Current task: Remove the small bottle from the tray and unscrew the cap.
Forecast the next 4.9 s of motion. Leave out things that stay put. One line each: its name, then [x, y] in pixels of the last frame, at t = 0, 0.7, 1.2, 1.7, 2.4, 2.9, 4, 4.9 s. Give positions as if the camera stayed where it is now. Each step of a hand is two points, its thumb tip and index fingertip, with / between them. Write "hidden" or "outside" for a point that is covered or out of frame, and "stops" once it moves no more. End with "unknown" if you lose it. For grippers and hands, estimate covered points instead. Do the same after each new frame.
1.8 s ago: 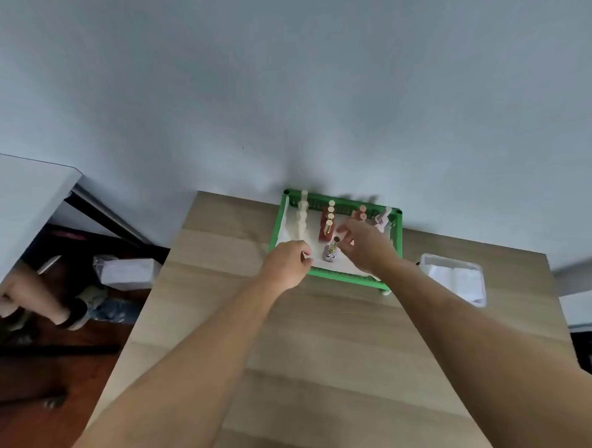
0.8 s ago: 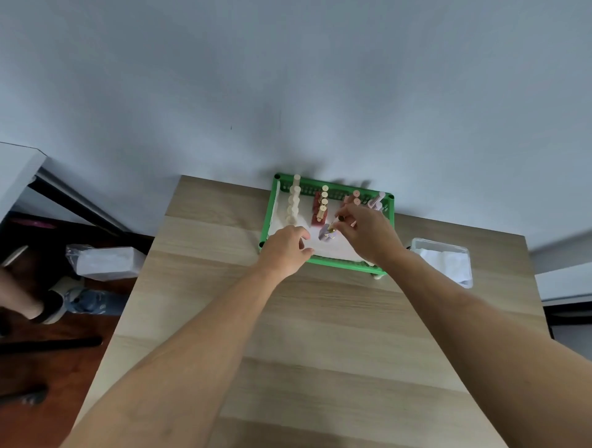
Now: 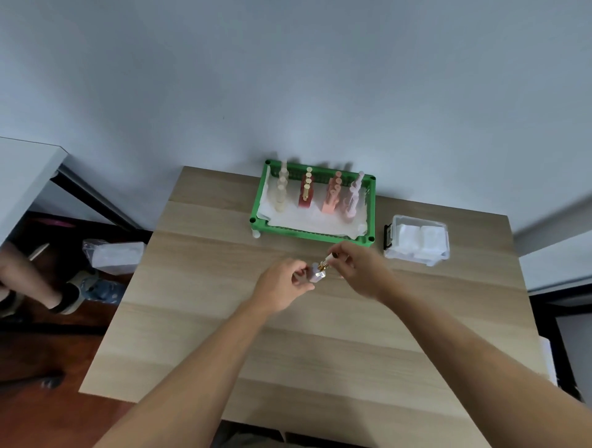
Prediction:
small lavender bottle: [314, 273] [307, 310] [303, 311] [301, 312] [299, 310] [301, 309] [301, 306] [305, 305]
gold bottle cap with brush: [326, 262] [316, 304] [308, 306] [306, 309] [310, 304] [315, 304] [315, 302] [323, 298]
left hand: [315, 285]/[307, 270] [311, 320]/[306, 308] [304, 322]/[304, 306] [303, 324]/[302, 304] [297, 320]/[294, 312] [303, 326]/[301, 313] [304, 320]/[298, 306] [309, 319]/[302, 306]
right hand: [330, 260]/[329, 257] [318, 305]/[316, 299] [315, 310]/[310, 299] [333, 325]/[330, 316] [313, 305]/[314, 298] [319, 303]/[320, 299] [321, 296]/[322, 298] [326, 302]/[320, 289]

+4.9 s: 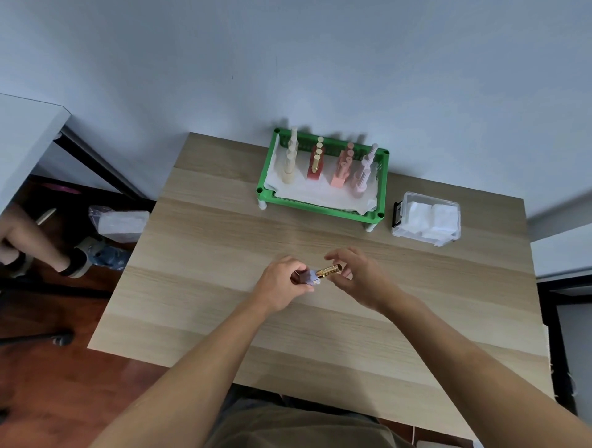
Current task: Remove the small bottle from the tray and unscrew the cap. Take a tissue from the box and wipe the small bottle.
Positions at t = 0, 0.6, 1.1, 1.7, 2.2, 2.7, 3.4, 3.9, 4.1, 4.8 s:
gold bottle cap with brush: [328, 271] [329, 269] [333, 268] [341, 268] [344, 262] [354, 268] [348, 272] stops
left hand: [313, 291]/[306, 278] [314, 289]/[307, 276] [315, 288]/[308, 273] [310, 286]/[306, 271] [308, 286]/[305, 270] [305, 287]/[304, 269] [304, 285]/[304, 268] [293, 282]/[294, 257] [274, 263]/[281, 249] [283, 258]/[276, 239]
right hand: [331, 275]/[326, 262] [331, 273]/[328, 263] [338, 271]/[331, 266] [345, 271]/[338, 259] [353, 268]/[346, 264] [351, 277]/[353, 272] [345, 277]/[349, 272] [357, 283]/[356, 275] [371, 283]/[371, 277] [438, 219]/[434, 219]

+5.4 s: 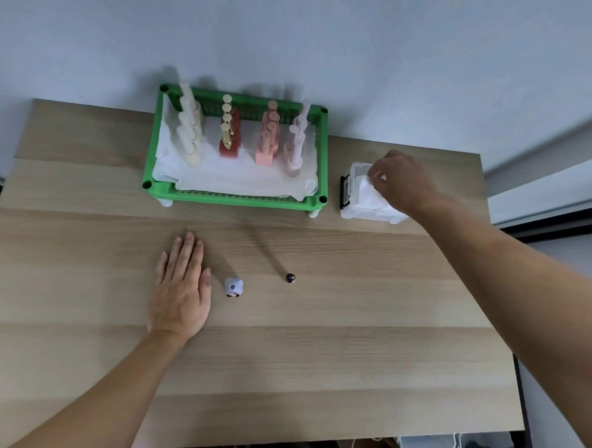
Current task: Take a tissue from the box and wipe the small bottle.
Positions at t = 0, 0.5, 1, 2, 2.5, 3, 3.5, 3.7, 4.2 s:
small white tissue: hidden hidden hidden hidden [374, 181] [373, 186] [373, 189] [374, 191] [378, 196]
right hand: [374, 175]/[370, 175] [374, 180]/[375, 182] [374, 181]/[376, 185] [373, 179]/[373, 179] [373, 187]/[371, 170] [369, 182]/[370, 176] [373, 190]/[369, 182] [372, 192]/[370, 191] [374, 206]/[368, 196]

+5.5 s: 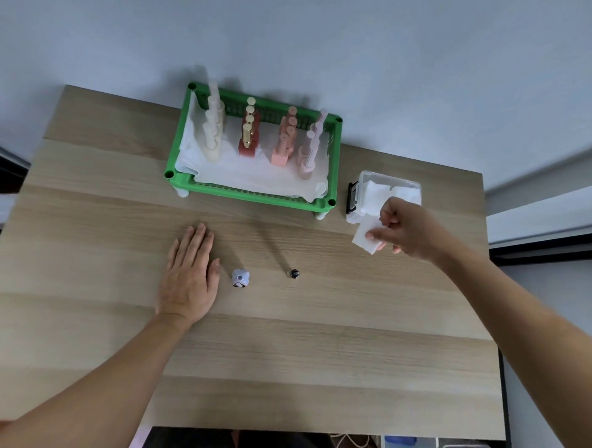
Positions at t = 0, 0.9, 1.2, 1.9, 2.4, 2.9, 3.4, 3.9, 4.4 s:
small lavender bottle: [240, 278] [240, 278] [240, 278] [240, 278] [240, 278] [241, 278] [236, 281] [226, 282] [203, 289]
small white tissue: [367, 235] [336, 252] [329, 277] [272, 303] [250, 268] [255, 269] [259, 274] [255, 282] [239, 300]
left hand: [212, 260]/[204, 235] [213, 261]/[206, 235] [213, 260]/[206, 234] [210, 265]/[209, 245] [233, 294]/[225, 269] [240, 292]/[234, 271] [237, 290]/[230, 273] [229, 298]/[224, 279] [208, 310]/[210, 282]
right hand: [369, 234]/[386, 226] [332, 253]/[322, 245] [327, 278]/[316, 275] [276, 309]/[270, 301] [260, 272]/[255, 259] [265, 272]/[263, 260] [269, 279]/[266, 265] [262, 290]/[260, 283] [248, 308]/[239, 292]

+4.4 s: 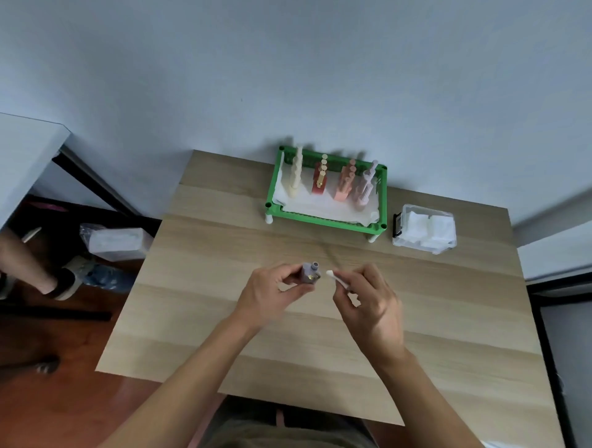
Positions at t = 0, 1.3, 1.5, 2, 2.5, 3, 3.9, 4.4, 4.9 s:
small lavender bottle: [310, 272] [315, 278] [316, 280] [319, 285] [317, 289] [318, 292] [315, 296] [314, 294] [313, 291]
small white tissue: [336, 278] [331, 279] [340, 279] [335, 284] [353, 292] [347, 297] [328, 297] [332, 293] [331, 287]
left hand: [311, 288]/[312, 269] [321, 294]/[316, 278] [321, 296]/[317, 280] [324, 302]/[320, 283] [318, 305]/[316, 289] [320, 309]/[317, 292] [318, 315]/[313, 292] [315, 309]/[313, 291] [315, 308]/[311, 288]
right hand: [342, 284]/[336, 272] [343, 286]/[330, 276] [355, 285]/[346, 278] [343, 292]/[332, 284] [364, 300]/[354, 292] [358, 302]/[359, 302] [334, 302]/[334, 299] [337, 298]/[337, 298] [334, 293]/[335, 290]

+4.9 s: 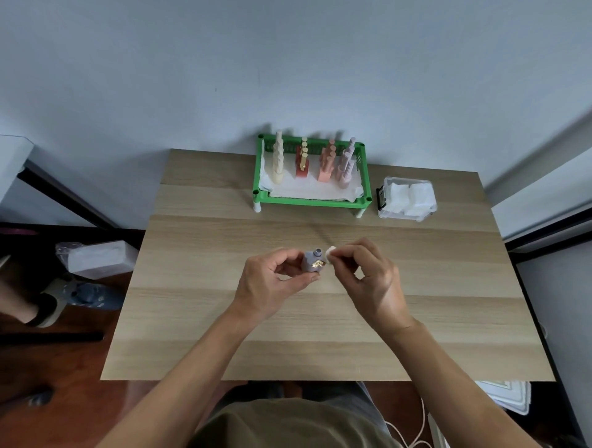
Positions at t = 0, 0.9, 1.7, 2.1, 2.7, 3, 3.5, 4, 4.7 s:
small lavender bottle: [314, 260] [317, 257] [316, 257] [313, 254] [316, 252] [318, 251] [320, 251] [324, 253] [320, 259]
small white tissue: [330, 253] [342, 249] [359, 247] [339, 255] [328, 255] [329, 253] [329, 253] [335, 238] [326, 251]
left hand: [318, 275]/[311, 258] [317, 270]/[316, 250] [316, 269]/[313, 252] [314, 268]/[305, 252] [314, 265]/[310, 246] [313, 267]/[310, 246] [315, 269]/[312, 249] [320, 270]/[315, 249] [314, 274]/[303, 254]
right hand: [334, 259]/[334, 256] [344, 253]/[347, 249] [364, 252]/[365, 252] [344, 261]/[344, 257] [335, 257]/[332, 251] [337, 254]/[335, 249] [334, 253]/[334, 254] [342, 237]/[341, 238] [331, 250]/[330, 248]

